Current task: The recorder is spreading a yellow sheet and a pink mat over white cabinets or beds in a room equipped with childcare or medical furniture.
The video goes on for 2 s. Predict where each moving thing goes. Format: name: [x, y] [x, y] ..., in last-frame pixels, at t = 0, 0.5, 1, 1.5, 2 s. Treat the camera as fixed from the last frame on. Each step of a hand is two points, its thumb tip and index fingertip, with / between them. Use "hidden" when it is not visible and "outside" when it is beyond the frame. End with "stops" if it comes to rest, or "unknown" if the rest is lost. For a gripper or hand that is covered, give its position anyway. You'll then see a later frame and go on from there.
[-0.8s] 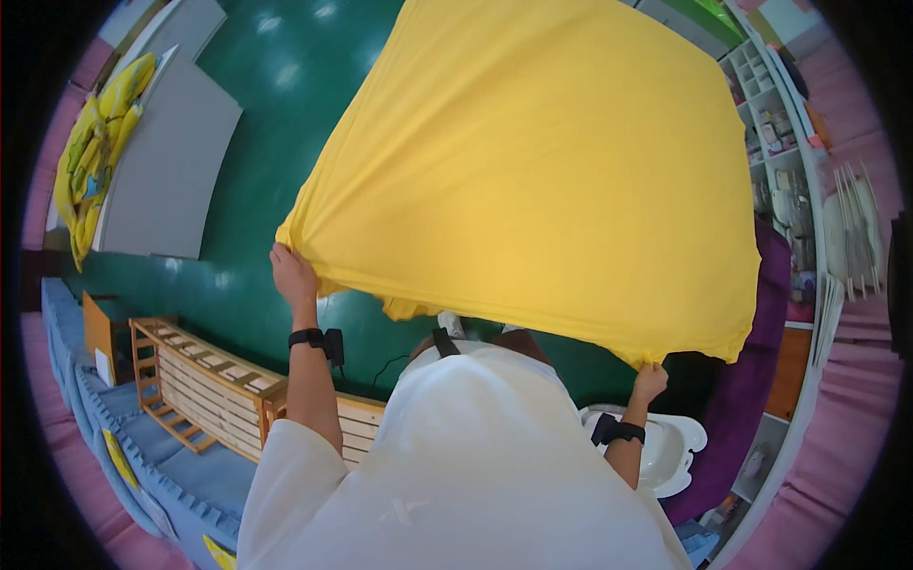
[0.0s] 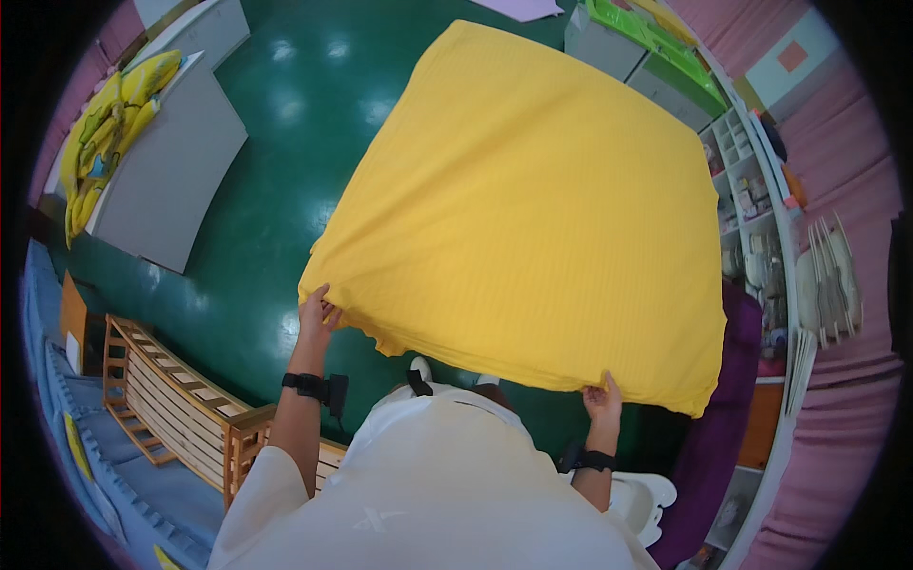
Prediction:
yellow sheet: [531, 221] [521, 216] [528, 225] [530, 230] [551, 248]
left hand: [322, 280]/[325, 289] [315, 249]/[319, 234] [335, 268]/[334, 264] [388, 292]/[399, 294] [383, 293]/[385, 292]
right hand: [606, 366]/[596, 374] [630, 361]/[629, 354] [607, 367]/[608, 356] [619, 366]/[611, 359] [609, 375]/[598, 374]

